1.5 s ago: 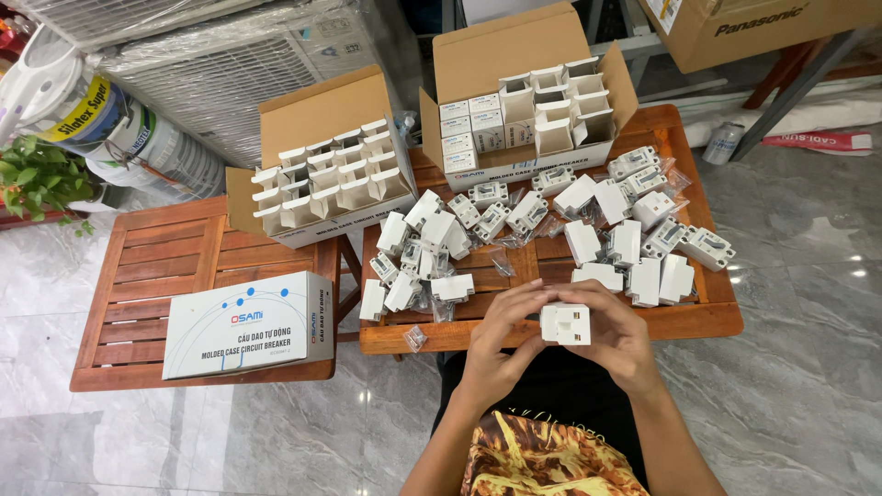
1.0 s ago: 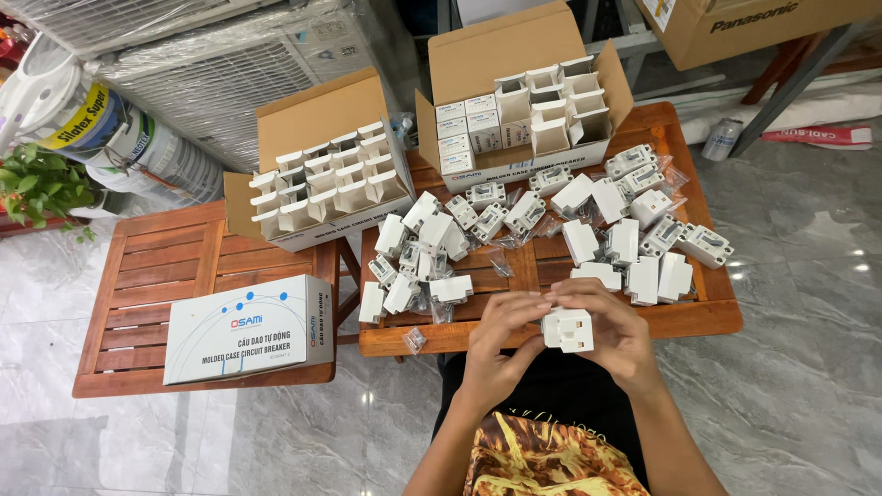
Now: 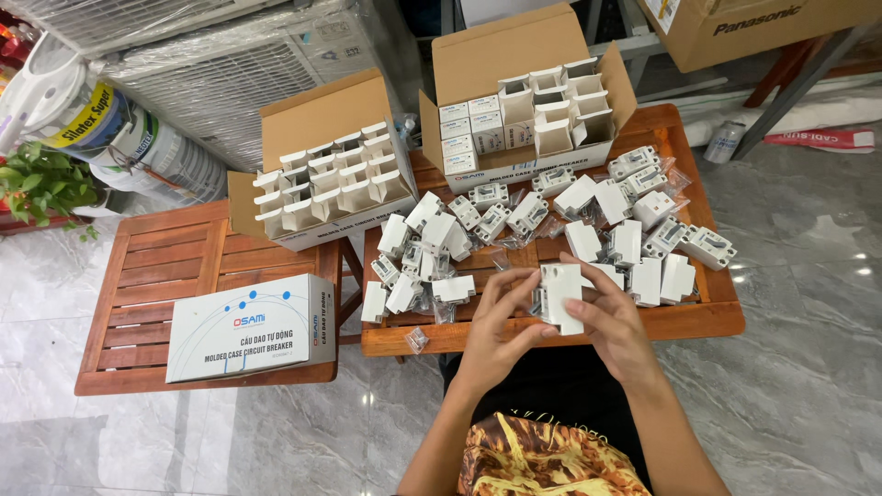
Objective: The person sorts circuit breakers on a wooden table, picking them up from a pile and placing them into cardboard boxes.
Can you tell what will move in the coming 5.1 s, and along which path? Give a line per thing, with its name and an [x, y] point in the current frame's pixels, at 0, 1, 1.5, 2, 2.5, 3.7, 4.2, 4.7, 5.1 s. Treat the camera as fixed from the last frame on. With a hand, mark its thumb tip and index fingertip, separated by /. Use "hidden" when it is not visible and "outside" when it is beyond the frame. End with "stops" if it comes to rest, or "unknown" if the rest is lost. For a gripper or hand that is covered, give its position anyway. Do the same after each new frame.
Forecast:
white circuit breaker: [561, 298] [539, 275] [540, 269] [600, 276] [622, 276] [538, 269] [535, 269] stops
small white cardboard box: [518, 116] [518, 116] [518, 116] [518, 116] [522, 101] [517, 287] [526, 282] [527, 276] [529, 275]
left hand: [554, 327]/[535, 271] [537, 299]/[525, 244] [549, 308]/[516, 231] [522, 145]/[522, 127] [496, 114]/[503, 116] [524, 296]/[523, 270] [520, 295]/[519, 267] [526, 293]/[520, 261] [528, 293]/[526, 263]
right hand: [572, 306]/[562, 260] [556, 259]/[533, 280] [561, 270]/[546, 252] [601, 274]/[600, 262] [622, 277]/[624, 264] [540, 286]/[547, 256] [537, 286]/[537, 254] [534, 288]/[535, 260] [539, 293]/[539, 266]

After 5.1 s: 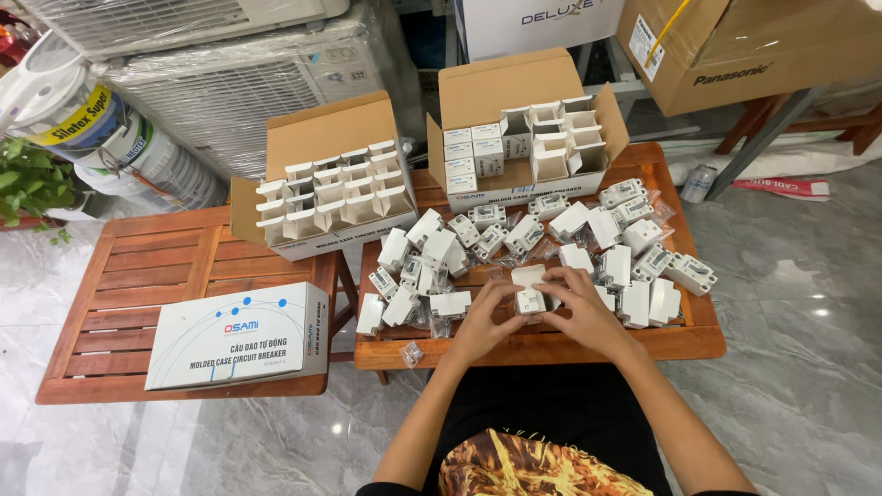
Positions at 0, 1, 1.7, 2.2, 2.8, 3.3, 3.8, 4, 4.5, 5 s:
small clear bag of screws: [544, 249] [546, 251] [535, 274] [537, 293] [527, 296] [534, 299] [538, 305] [539, 309] [530, 302] hidden
left hand: [526, 319]/[524, 289] [529, 321]/[528, 309] [517, 277]/[537, 276] [527, 300]/[525, 293] [555, 329]/[541, 282] [536, 305]/[546, 295] [529, 305]/[544, 292] [532, 308]/[544, 291] [523, 309]/[520, 297] [522, 320]/[523, 300]
right hand: [536, 319]/[536, 292] [550, 257]/[546, 250] [548, 286]/[538, 279] [554, 311]/[559, 289] [533, 294]/[534, 296] [541, 285]/[541, 291] [548, 316]/[541, 314] [543, 323]/[537, 315] [545, 302]/[548, 294] [547, 301]/[553, 302]

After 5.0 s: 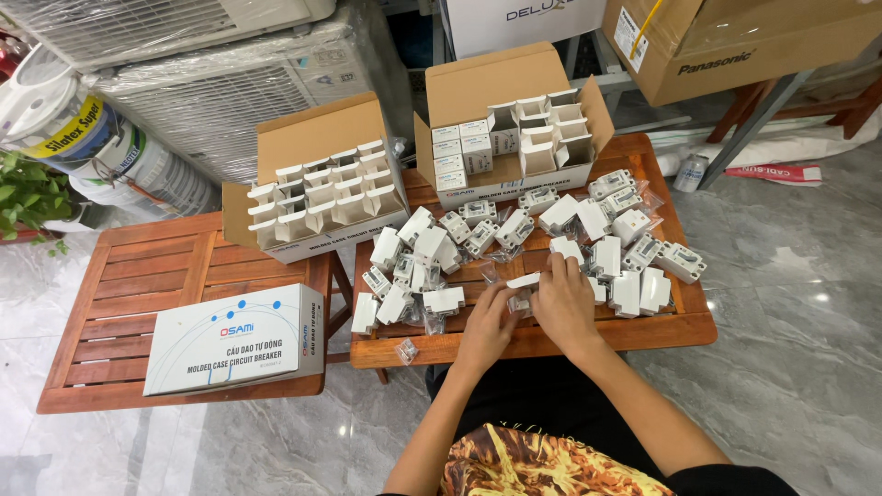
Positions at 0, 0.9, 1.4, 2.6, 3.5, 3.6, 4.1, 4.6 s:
small white cardboard box: [524, 296] [527, 293] [527, 292] [529, 297] [532, 298] [532, 298] [534, 279] [495, 139]
left hand: [518, 312]/[519, 292] [519, 313]/[518, 287] [519, 311]/[523, 291] [519, 307]/[522, 302] [531, 312]/[524, 304] [533, 313]/[527, 278] [530, 300]/[531, 271] [490, 160]/[487, 127]
right hand: [543, 292]/[548, 293] [536, 293]/[540, 292] [543, 305]/[543, 285] [539, 301]/[533, 297] [539, 310]/[536, 305] [539, 310]/[535, 301] [540, 295]/[538, 264] [534, 237]/[535, 216]

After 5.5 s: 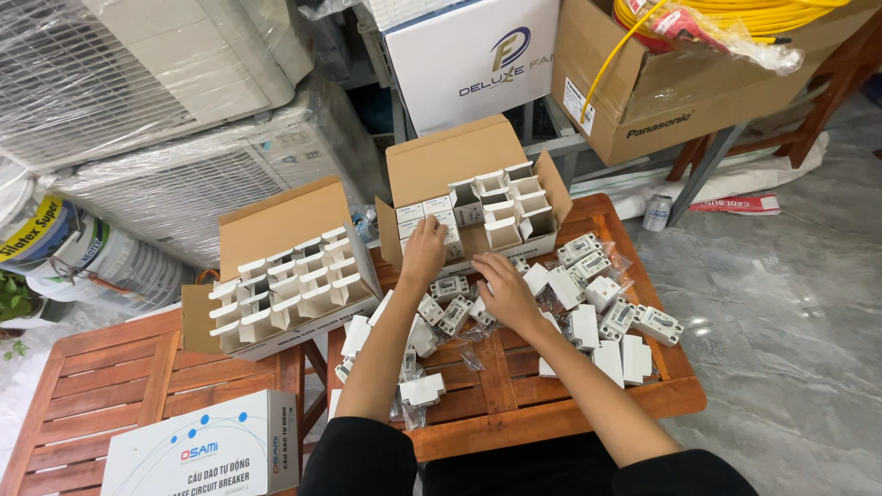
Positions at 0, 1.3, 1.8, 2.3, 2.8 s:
white circuit breaker: [565, 287] [557, 287] [548, 287] [507, 368] [496, 390]
left hand: [443, 248]/[444, 229] [527, 423]/[531, 413] [515, 411]/[516, 393] [489, 372]/[496, 340] [472, 384]/[498, 362]
right hand: [478, 280]/[468, 261] [545, 297]/[575, 283] [539, 303]/[566, 286] [502, 400]/[523, 374] [505, 433]/[509, 392]

